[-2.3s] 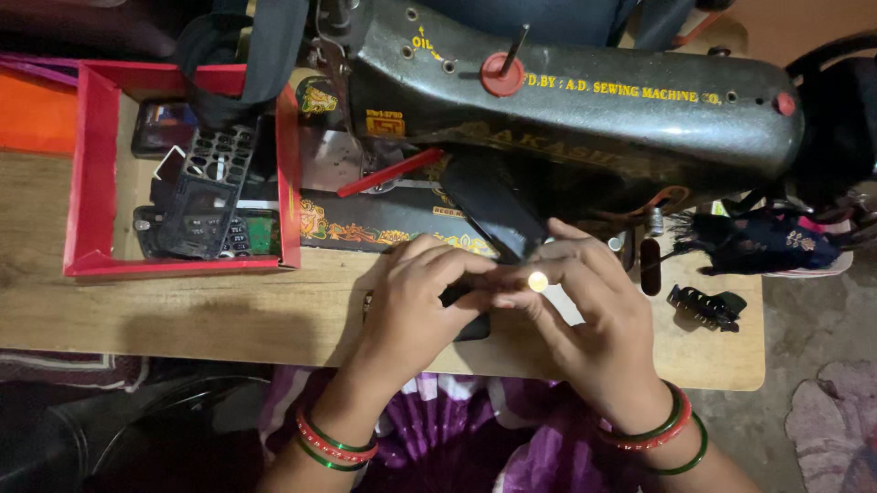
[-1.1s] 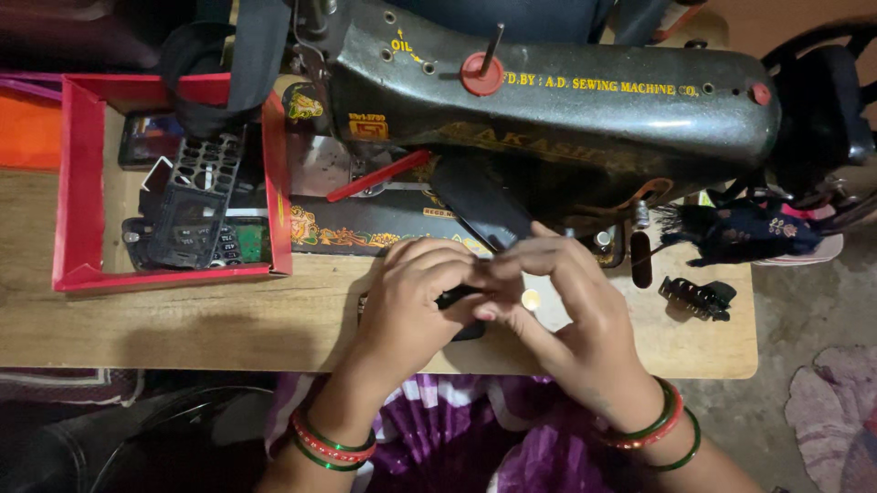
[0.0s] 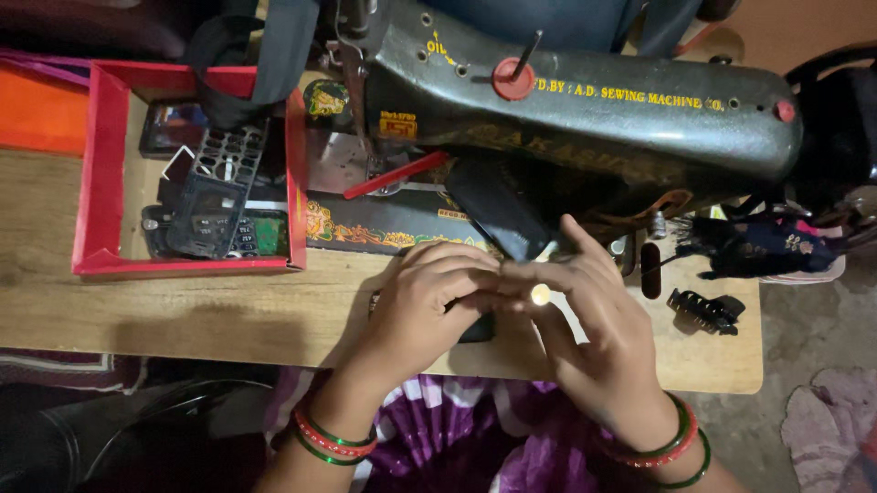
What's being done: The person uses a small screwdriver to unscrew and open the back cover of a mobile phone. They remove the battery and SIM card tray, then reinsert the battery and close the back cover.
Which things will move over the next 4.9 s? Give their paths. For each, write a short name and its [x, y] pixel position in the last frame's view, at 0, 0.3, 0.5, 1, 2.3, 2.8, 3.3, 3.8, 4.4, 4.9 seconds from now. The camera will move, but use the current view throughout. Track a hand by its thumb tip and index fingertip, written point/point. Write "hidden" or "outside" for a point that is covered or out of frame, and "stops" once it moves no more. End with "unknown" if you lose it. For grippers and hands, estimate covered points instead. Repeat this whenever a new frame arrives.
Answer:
small gold screwdriver: [530, 290] [530, 290] [528, 287] [526, 286] [522, 283] [527, 280] [521, 283] [514, 282] [516, 287] [520, 279]
left hand: [498, 298]/[503, 277] [498, 304]/[495, 280] [497, 299]/[507, 273] [500, 297]/[500, 273] [498, 297]/[509, 273] [495, 288]/[495, 261] [503, 299]/[493, 273] [489, 296]/[486, 272] [500, 300]/[494, 277] [497, 298]/[495, 276]
right hand: [529, 302]/[519, 268] [511, 300]/[528, 272] [530, 295]/[526, 274] [514, 295]/[533, 277] [521, 294]/[513, 270] [519, 289]/[518, 268] [502, 296]/[513, 269] [497, 305]/[511, 271] [498, 303]/[510, 272] [495, 295]/[523, 259]

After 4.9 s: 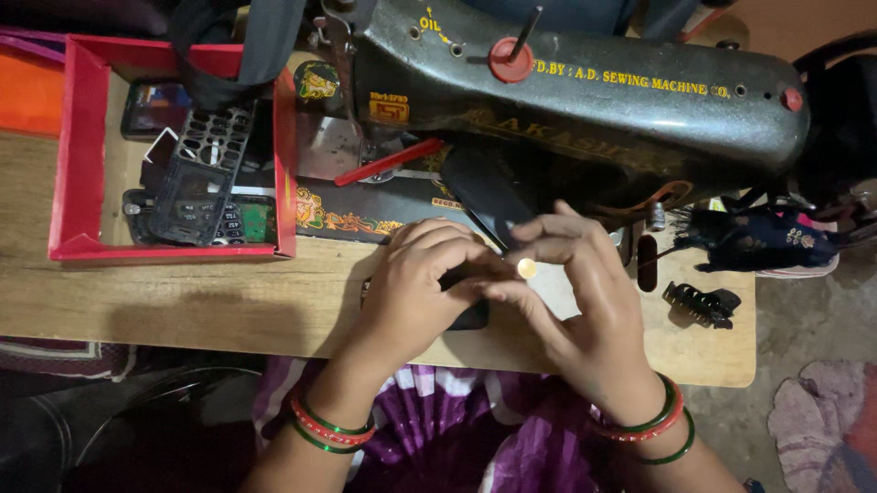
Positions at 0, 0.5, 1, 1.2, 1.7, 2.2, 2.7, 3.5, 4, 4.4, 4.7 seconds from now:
small gold screwdriver: [518, 268] [520, 274] [517, 255] [503, 254] [505, 258] [524, 261] [588, 285] [563, 326] [546, 319] [543, 325] [540, 326]
left hand: [494, 288]/[492, 266] [494, 289]/[493, 269] [486, 279]/[495, 262] [489, 275]/[491, 262] [490, 277]/[497, 261] [487, 265]/[488, 245] [474, 266]/[491, 247] [474, 321]/[450, 267] [481, 321]/[451, 266] [482, 321]/[449, 273] [481, 321]/[451, 274]
right hand: [492, 285]/[521, 248] [500, 289]/[510, 252] [515, 269]/[569, 204] [519, 260]/[520, 231] [516, 261]/[519, 242] [534, 268]/[552, 246] [595, 284]/[625, 273] [589, 342]/[611, 338] [565, 336]/[590, 333] [554, 344]/[583, 335] [549, 344]/[581, 335]

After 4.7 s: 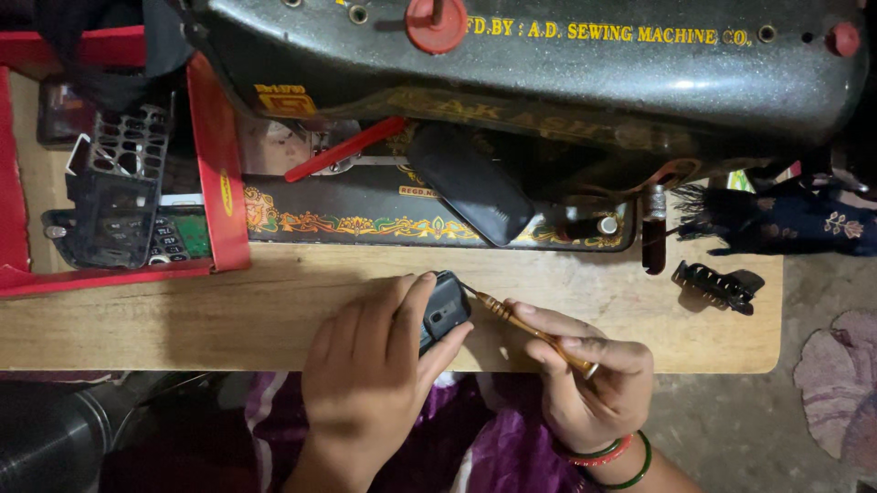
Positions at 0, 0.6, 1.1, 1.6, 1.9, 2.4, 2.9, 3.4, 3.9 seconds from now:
black keypad mobile phone: [414, 323] [410, 318] [408, 314] [406, 305] [417, 300] stops
small gold screwdriver: [529, 329] [503, 297] [472, 273] [468, 278] [465, 281] [470, 292] hidden hidden hidden
left hand: [460, 325]/[420, 276] [451, 340]/[421, 271] [455, 336]/[406, 295] [459, 282]/[438, 261] [443, 278]/[453, 249] [456, 283]/[455, 261] [452, 270]/[441, 243] [458, 272]/[443, 264] [455, 266]/[449, 260]
right hand: [539, 349]/[576, 342] [521, 298]/[535, 297] [487, 294]/[486, 267] [507, 304]/[475, 291] [465, 310]/[451, 238] [501, 302]/[431, 267] [479, 297]/[448, 290] [458, 286]/[443, 261] [462, 285]/[434, 274]

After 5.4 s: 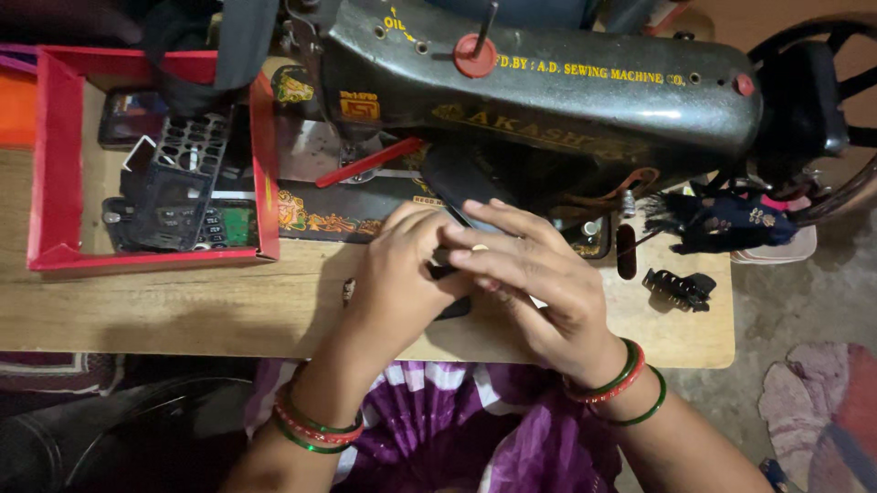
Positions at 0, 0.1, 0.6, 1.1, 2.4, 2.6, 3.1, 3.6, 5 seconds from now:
small gold screwdriver: [477, 251] [479, 253] hidden hidden hidden hidden hidden [495, 238] hidden
left hand: [477, 262]/[456, 236] [478, 269]/[473, 248] [482, 270]/[456, 240] [479, 263]/[457, 240] [479, 272]/[466, 255] [474, 272]/[487, 262] [480, 271]/[491, 254] [483, 263]/[487, 250] [493, 266]/[469, 245]
right hand: [478, 279]/[456, 253] [478, 281]/[456, 256] [486, 275]/[469, 248] [491, 277]/[469, 251] [484, 281]/[457, 257] [486, 274]/[465, 248] [494, 265]/[476, 238] [496, 268]/[477, 240] [488, 269]/[492, 215]

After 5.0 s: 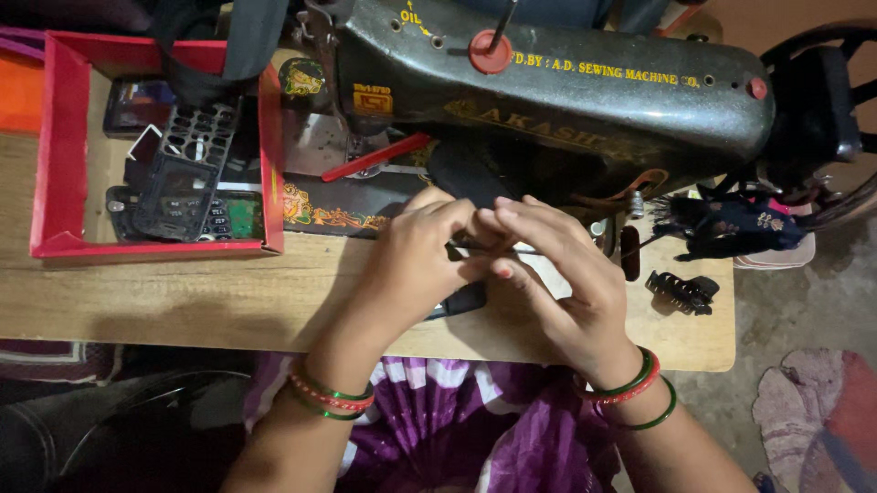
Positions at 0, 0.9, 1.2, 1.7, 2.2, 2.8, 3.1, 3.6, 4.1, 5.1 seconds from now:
black keypad mobile phone: [438, 290] [433, 302] [436, 307] [437, 306] [444, 312] [442, 330] [423, 342] [419, 356] [425, 361] [449, 359]
small gold screwdriver: hidden [537, 276] [549, 295] [541, 318] [575, 299] [572, 311] [571, 325] [572, 329] [582, 342] [537, 355]
left hand: [500, 263]/[476, 241] [474, 322]/[454, 262] [473, 325]/[453, 268] [473, 326]/[452, 281] [480, 323]/[449, 287] [478, 365]/[431, 300] [445, 384]/[404, 300] [435, 403]/[400, 303] [446, 403]/[407, 312] [482, 390]/[430, 361]
right hand: [497, 265]/[503, 210] [533, 290]/[542, 265] [527, 301]/[545, 286] [540, 324]/[565, 326] [583, 305]/[611, 300] [592, 315]/[613, 310] [592, 328]/[613, 327] [599, 332]/[615, 332] [613, 349]/[630, 338] [487, 377]/[488, 328]

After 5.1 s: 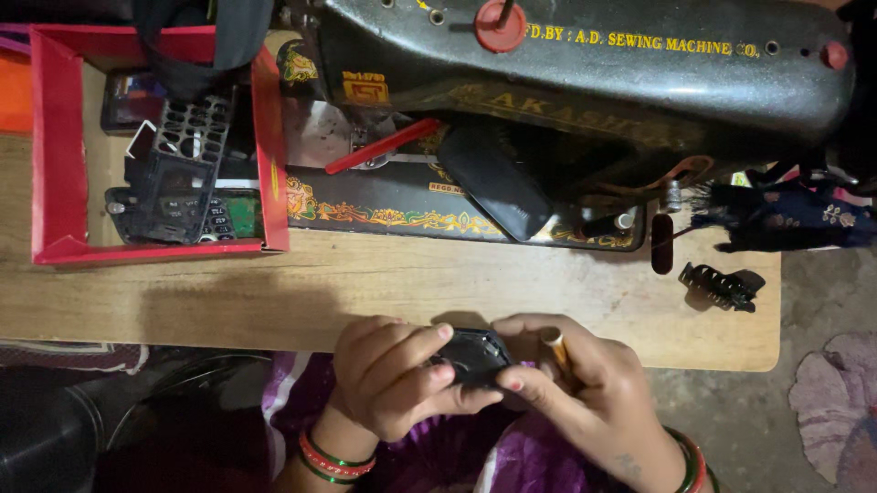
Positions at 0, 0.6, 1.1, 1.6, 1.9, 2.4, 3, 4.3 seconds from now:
black keypad mobile phone: [463, 359] [489, 376] [483, 374] [499, 389] [504, 378] [504, 365] [510, 393] [510, 374]
small gold screwdriver: [559, 356] [568, 389] [589, 414] [597, 424] [597, 404] [569, 392] [597, 436] [583, 400]
left hand: [498, 392]/[441, 364] [517, 417]/[509, 357] [525, 425]/[518, 380] [528, 426]/[519, 384] [524, 404]/[516, 359] [512, 378]/[517, 344] [523, 414]/[524, 383] [527, 397]/[517, 368]
right hand: [504, 378]/[507, 325] [519, 393]/[517, 358] [540, 396]/[529, 372] [538, 409]/[529, 376] [541, 397]/[533, 364] [535, 381]/[533, 349] [554, 405]/[539, 371] [526, 373]/[530, 348]

